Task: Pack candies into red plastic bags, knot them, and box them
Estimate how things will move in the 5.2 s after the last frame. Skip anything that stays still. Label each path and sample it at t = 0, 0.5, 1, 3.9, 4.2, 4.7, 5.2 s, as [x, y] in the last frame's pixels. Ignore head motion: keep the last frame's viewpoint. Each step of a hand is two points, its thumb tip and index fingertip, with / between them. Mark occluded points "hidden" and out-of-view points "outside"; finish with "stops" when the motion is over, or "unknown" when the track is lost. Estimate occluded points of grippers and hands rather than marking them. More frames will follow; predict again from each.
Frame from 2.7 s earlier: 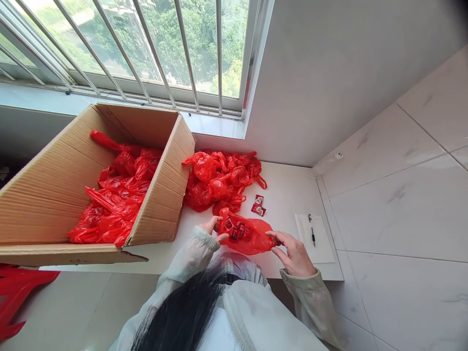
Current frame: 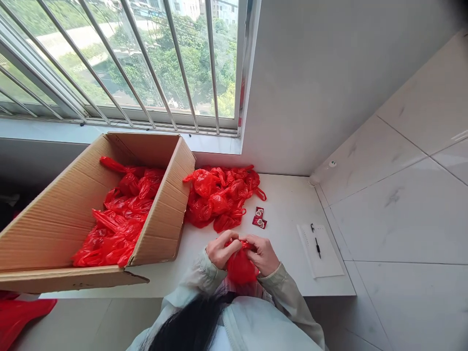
red plastic candy bag: [241, 265] [243, 248] [244, 247] [110, 226] [55, 236] [106, 234] [113, 230]
knotted red plastic bag: hidden hidden hidden hidden [24, 276] [58, 248] [36, 245]
left hand: [236, 243]/[238, 251] [226, 248]/[219, 247] [221, 247]/[218, 245] [26, 282]/[38, 284] [17, 277]/[26, 268] [55, 245]/[38, 238] [22, 246]/outside
right hand: [244, 249]/[233, 243] [267, 239]/[263, 245] [277, 241]/[276, 250] [110, 215]/[126, 205] [58, 213]/[73, 211] [97, 239]/[89, 231] [126, 219]/[113, 227]

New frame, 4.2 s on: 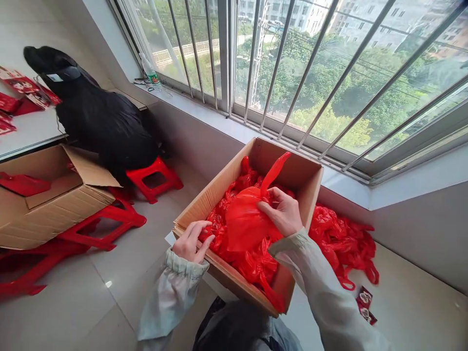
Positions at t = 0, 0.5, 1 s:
knotted red plastic bag: [212, 234] [217, 214] [213, 206]
left hand: [211, 234]/[211, 226] [216, 210]/[210, 198] [207, 203]/[194, 193]
right hand: [258, 201]/[261, 201] [241, 223]/[236, 211] [259, 214]/[249, 216]

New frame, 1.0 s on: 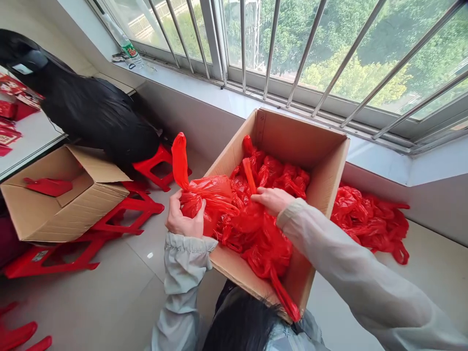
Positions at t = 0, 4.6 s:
red plastic candy bag: [252, 212] [260, 160]
knotted red plastic bag: [208, 203] [221, 232]
left hand: [201, 200]/[184, 191] [211, 220]/[213, 220]
right hand: [264, 204]/[252, 208] [268, 161]/[262, 162]

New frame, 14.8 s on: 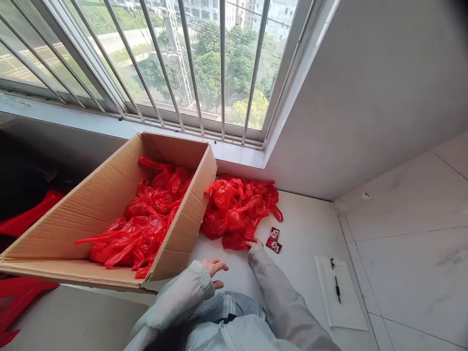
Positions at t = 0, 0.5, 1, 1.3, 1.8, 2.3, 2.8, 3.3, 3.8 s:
red plastic candy bag: hidden [257, 262] [253, 268] [250, 278] [254, 269] [252, 266] [252, 267] [245, 270] [251, 270]
left hand: [220, 284]/[226, 272] [255, 269]/[251, 261] [239, 268]/[237, 264] [240, 273]/[239, 264] [245, 263]/[241, 265] [242, 278]/[243, 254] [235, 241]/[236, 240] [232, 249]/[226, 249] unknown

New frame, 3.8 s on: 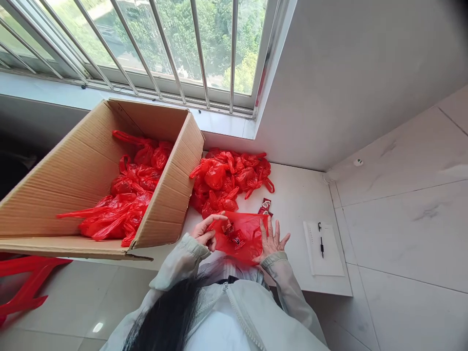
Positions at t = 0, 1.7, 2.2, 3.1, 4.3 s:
red plastic candy bag: [240, 237] [243, 235] [244, 233] [248, 230] [243, 232]
right hand: [253, 262]/[260, 223] [233, 225]/[233, 221] [243, 226]/[240, 226] [268, 210]/[271, 211] [271, 232]/[262, 231]

